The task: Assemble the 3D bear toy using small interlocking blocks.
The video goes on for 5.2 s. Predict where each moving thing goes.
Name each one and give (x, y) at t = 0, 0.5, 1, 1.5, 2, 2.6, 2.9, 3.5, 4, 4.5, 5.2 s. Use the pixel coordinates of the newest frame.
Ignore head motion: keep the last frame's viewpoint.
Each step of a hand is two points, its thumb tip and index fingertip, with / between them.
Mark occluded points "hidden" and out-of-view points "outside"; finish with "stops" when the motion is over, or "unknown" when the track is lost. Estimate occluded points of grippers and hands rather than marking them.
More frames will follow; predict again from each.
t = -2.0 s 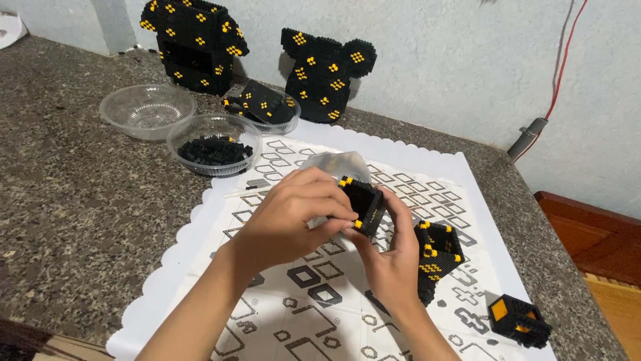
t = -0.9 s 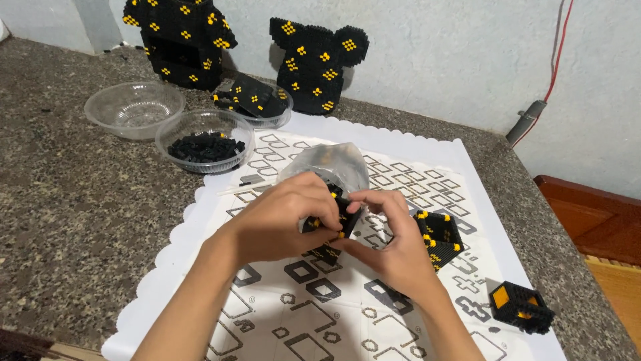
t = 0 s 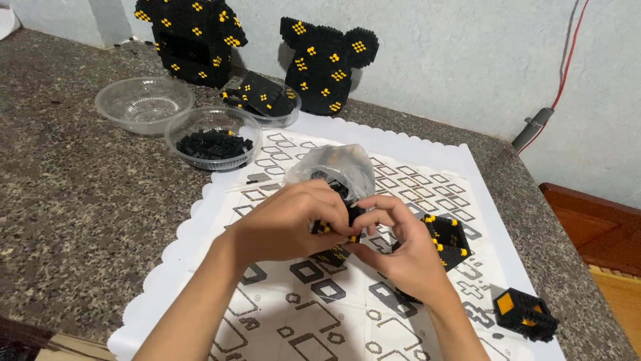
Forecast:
black and yellow block bear leg: (337, 239) (344, 244) (342, 245) (343, 243) (341, 243) (342, 244) (340, 247) (340, 248) (343, 246) (331, 244) (330, 262)
left hand: (347, 241)/(346, 243) (353, 244)/(346, 250) (357, 252)/(353, 252) (351, 255)/(363, 236) (351, 259)/(355, 228) (349, 261)/(355, 233) (348, 265)/(354, 236) (349, 261)/(364, 239) (354, 258)/(368, 250) (358, 263)/(377, 201) (345, 211)/(344, 205)
right hand: (348, 244)/(359, 206) (360, 250)/(362, 212) (359, 250)/(365, 209) (366, 243)/(368, 207) (367, 244)/(372, 211) (367, 247)/(368, 218) (370, 245)/(368, 217) (368, 246)/(368, 222) (371, 242)/(372, 223) (362, 259)/(363, 191) (371, 215)/(349, 201)

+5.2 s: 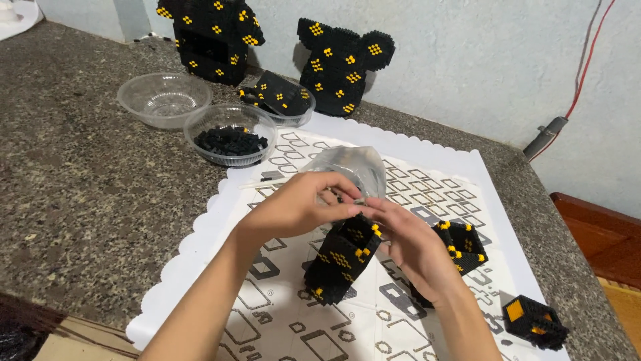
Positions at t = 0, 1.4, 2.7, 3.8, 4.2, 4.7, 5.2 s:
black and yellow block bear leg: (343, 259) (354, 250) (354, 246) (355, 255) (360, 257) stops
left hand: (361, 209)/(359, 204) (359, 206)/(364, 206) (353, 207)/(357, 209) (276, 191)/(292, 200) (272, 204)/(285, 198) (364, 215)/(370, 209) (367, 211)/(370, 202)
right hand: (385, 214)/(363, 200) (345, 255)/(361, 213) (343, 257)/(361, 211) (350, 260)/(357, 200) (393, 219)/(372, 189) (386, 211)/(362, 206) (388, 209)/(359, 202)

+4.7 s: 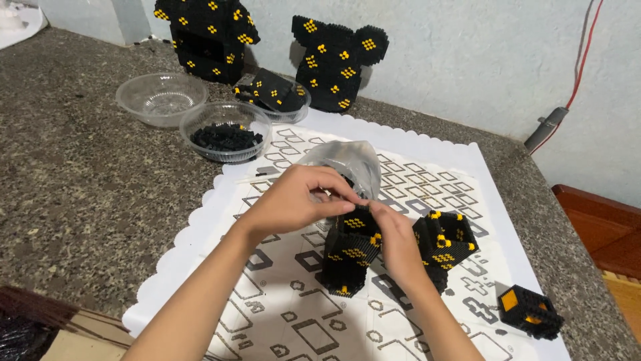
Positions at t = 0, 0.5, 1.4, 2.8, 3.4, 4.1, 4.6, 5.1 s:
left hand: (351, 206)/(358, 201) (356, 203)/(359, 195) (352, 203)/(354, 193) (277, 202)/(280, 195) (318, 200)/(322, 197) (347, 210)/(341, 214) (352, 214)/(347, 208) (348, 214)/(347, 215)
right hand: (377, 204)/(355, 200) (377, 201)/(350, 195) (382, 202)/(356, 192) (371, 207)/(353, 191) (371, 195)/(338, 194) (373, 191)/(357, 190) (373, 186)/(371, 186) (372, 188)/(367, 194)

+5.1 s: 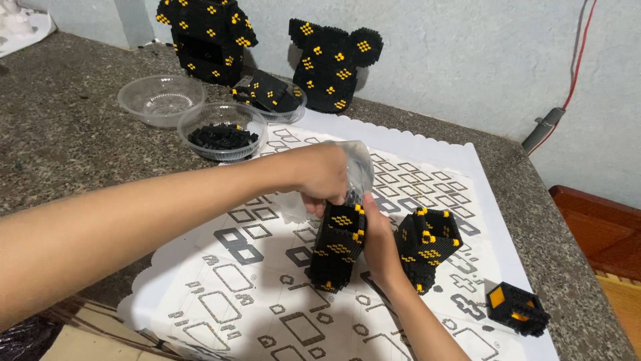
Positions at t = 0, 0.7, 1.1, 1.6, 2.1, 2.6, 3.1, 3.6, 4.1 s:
small white plastic hammer: hidden hidden hidden hidden (271, 177) (321, 192) (329, 173) (318, 197) (318, 190)
left hand: (338, 203)/(337, 205) (341, 200)/(339, 202) (339, 201)/(325, 211) (306, 175)/(310, 180) (267, 189)/(260, 181) (290, 207)/(308, 193) (282, 203)/(330, 169) (297, 213)/(315, 192) (302, 203)/(315, 184)
right hand: (357, 176)/(357, 185) (360, 164)/(357, 183) (363, 167)/(362, 183) (368, 178)/(366, 194) (383, 186)/(334, 190) (333, 258)/(330, 195) (325, 254)/(326, 202) (325, 252)/(322, 206) (325, 249)/(327, 201)

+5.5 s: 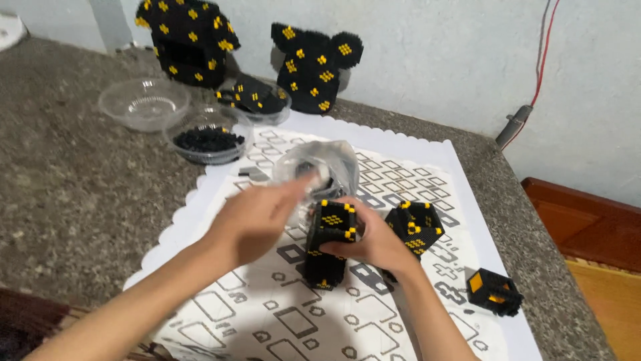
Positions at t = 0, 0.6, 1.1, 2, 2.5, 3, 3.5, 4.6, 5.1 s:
clear plastic bag of blocks: (317, 178) (317, 178) (317, 178) (317, 178) (317, 178) (317, 178) (323, 176) (335, 177) (331, 173)
small white plastic hammer: (311, 185) (301, 201) (317, 181) (318, 188) (313, 183) (291, 161) (295, 151) (245, 181) (245, 181)
left hand: (305, 188)/(319, 174) (308, 195)/(322, 190) (327, 175)/(335, 178) (317, 193)/(331, 194) (309, 185)/(321, 187) (298, 173)/(302, 162) (301, 165)/(300, 152) (331, 184)/(333, 186) (338, 183)/(348, 190)
right hand: (323, 253)/(322, 210) (325, 259)/(327, 221) (324, 260)/(326, 221) (325, 253)/(328, 219) (327, 257)/(328, 220) (331, 250)/(334, 194) (325, 247)/(329, 193) (397, 184)/(350, 182) (386, 186)/(337, 195)

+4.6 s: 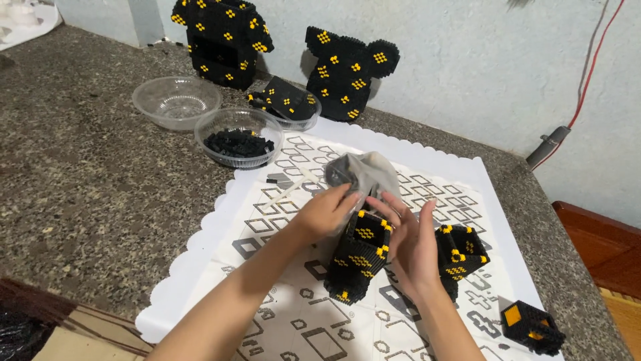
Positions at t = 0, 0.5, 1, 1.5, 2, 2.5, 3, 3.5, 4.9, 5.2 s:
black and yellow block bear leg: (359, 257) (358, 256) (359, 257) (360, 257) (362, 258) (360, 260) (361, 263) (362, 270) (386, 272) (384, 273)
left hand: (358, 194)/(358, 196) (369, 196)/(378, 203) (340, 223)/(354, 188) (350, 221)/(360, 216) (352, 214)/(357, 212) (356, 207)/(354, 214) (355, 218)/(359, 216) (360, 223)/(363, 221) (354, 218)/(371, 202) (350, 219)/(370, 202)
right hand: (433, 203)/(378, 194) (419, 202)/(364, 207) (398, 207)/(361, 204) (413, 202)/(371, 210) (405, 202)/(364, 206) (387, 219)/(362, 213) (386, 218)/(355, 216) (382, 224)/(355, 222) (421, 205)/(384, 229) (421, 206)/(385, 231)

